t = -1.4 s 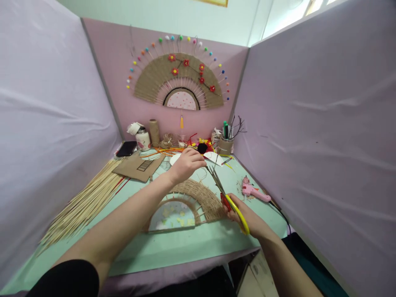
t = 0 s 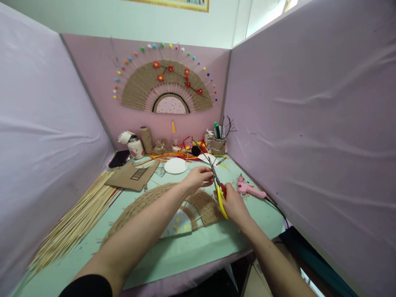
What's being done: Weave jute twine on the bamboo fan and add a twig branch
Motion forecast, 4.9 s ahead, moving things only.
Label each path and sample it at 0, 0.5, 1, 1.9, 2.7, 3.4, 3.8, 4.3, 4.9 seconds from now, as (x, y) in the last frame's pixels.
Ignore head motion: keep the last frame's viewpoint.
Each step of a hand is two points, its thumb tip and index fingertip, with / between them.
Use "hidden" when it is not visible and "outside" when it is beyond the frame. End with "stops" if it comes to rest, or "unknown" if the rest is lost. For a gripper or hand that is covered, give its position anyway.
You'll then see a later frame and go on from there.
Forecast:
scissors with red and yellow handles: (218, 188) (221, 185) (221, 185) (211, 177) stops
thin dark twig: (210, 163) (209, 163) (210, 165) (189, 174) (182, 174) (182, 172) (181, 174) (182, 185) (182, 191)
left hand: (216, 173)/(213, 174) (214, 170)/(211, 170) (217, 175)/(212, 174) (195, 176)/(191, 177) (183, 183)/(179, 182) (174, 176)/(173, 179) (171, 174)/(170, 175) (161, 184)/(164, 182) (162, 192)/(169, 190)
right hand: (217, 191)/(222, 192) (216, 187)/(222, 190) (220, 187)/(223, 189) (212, 179)/(216, 177) (199, 187)/(198, 190) (199, 188)/(199, 191) (198, 189)/(198, 192) (203, 196)/(202, 199) (203, 198)/(203, 201)

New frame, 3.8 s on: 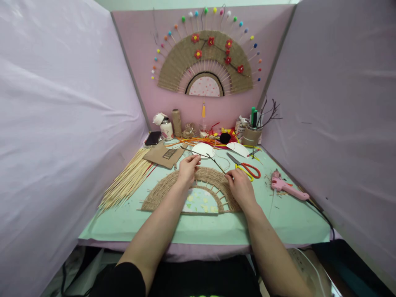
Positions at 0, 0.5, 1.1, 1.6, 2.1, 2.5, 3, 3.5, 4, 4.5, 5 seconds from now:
thin dark twig: (211, 158) (211, 168) (209, 174) (210, 172) (209, 173) (209, 172) (209, 173) (211, 172) stops
left hand: (202, 155)/(200, 156) (191, 164)/(194, 162) (190, 172)/(196, 171) (180, 166)/(185, 162) (182, 169)/(188, 167) (180, 168)/(186, 165) (181, 170)/(186, 168) (183, 167)/(189, 166) (190, 172)/(195, 172) stops
right hand: (228, 174)/(226, 177) (231, 182)/(230, 185) (231, 184)/(230, 187) (239, 181)/(235, 181) (233, 185)/(232, 188) (234, 182)/(232, 184) (235, 180)/(233, 181) (258, 180)/(255, 180) (238, 184)/(234, 185) (239, 183)/(236, 185) (284, 186)/(286, 182)

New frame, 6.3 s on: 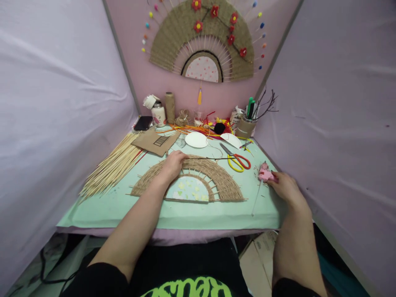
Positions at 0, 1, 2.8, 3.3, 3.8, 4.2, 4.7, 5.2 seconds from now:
scissors with red and yellow handles: (235, 158) (241, 159) hidden (239, 159) (243, 160) stops
thin dark twig: (207, 158) (209, 159) (273, 171) (207, 155) (206, 155) (201, 151) (206, 164) (203, 164)
pink hot glue gun: (269, 176) (276, 181) (276, 181) (276, 181) (274, 176) (276, 175) (290, 180) (284, 182)
left hand: (184, 158)/(189, 158) (198, 173)/(197, 170) (235, 188)/(247, 189) (195, 166)/(199, 164) (195, 166)/(197, 163) (188, 160)/(191, 157) (187, 157)/(191, 159) (181, 151)/(185, 146)
right hand: (268, 178)/(270, 174) (246, 168)/(247, 166) unknown

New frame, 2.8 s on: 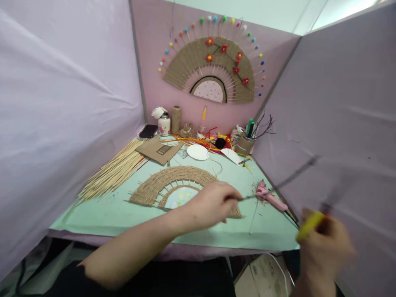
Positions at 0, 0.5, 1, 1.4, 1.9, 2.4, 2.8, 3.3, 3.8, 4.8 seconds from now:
thin dark twig: (272, 189) (210, 168) (208, 168) (203, 163) (206, 177) (204, 176) (205, 177) (207, 179) (217, 172) (212, 190)
pink hot glue gun: (269, 196) (269, 196) (273, 194) (275, 194) (288, 199) (283, 201) (279, 197) (278, 195) (291, 203) (266, 197)
left hand: (237, 203)/(248, 205) (198, 178)/(202, 176) (197, 178)/(198, 175) (191, 171)/(194, 169) (190, 168)/(193, 170) (184, 162)/(188, 157) (184, 163)/(190, 162) (191, 171)/(194, 173) (200, 183)/(200, 180) (204, 200)/(202, 198)

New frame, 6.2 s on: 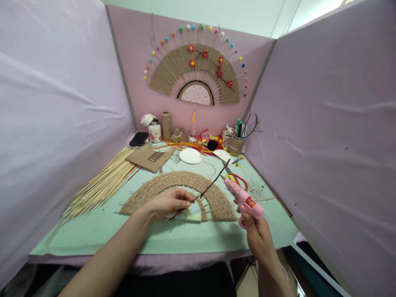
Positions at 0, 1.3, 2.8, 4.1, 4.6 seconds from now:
thin dark twig: (202, 194) (201, 194) (194, 169) (195, 169) (201, 175)
pink hot glue gun: (244, 200) (241, 202) (214, 217) (219, 211) (224, 197)
left hand: (195, 205)/(194, 202) (194, 206)/(193, 203) (192, 185)/(190, 180) (193, 186)/(191, 182) (198, 193)/(196, 188)
right hand: (242, 211)/(236, 204) (241, 213)/(235, 201) (218, 229)/(211, 225) (221, 222)/(214, 213) (225, 209)/(219, 202)

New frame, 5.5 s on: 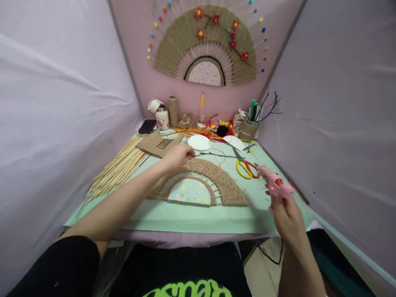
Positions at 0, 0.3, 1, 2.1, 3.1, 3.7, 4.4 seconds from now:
thin dark twig: (212, 154) (208, 167) (210, 167) (203, 165) stops
left hand: (193, 159)/(195, 159) (191, 160)/(193, 162) (192, 161)/(194, 163) (174, 156)/(181, 156) (175, 158)/(181, 158) (193, 167)/(198, 167) (194, 168)/(198, 167)

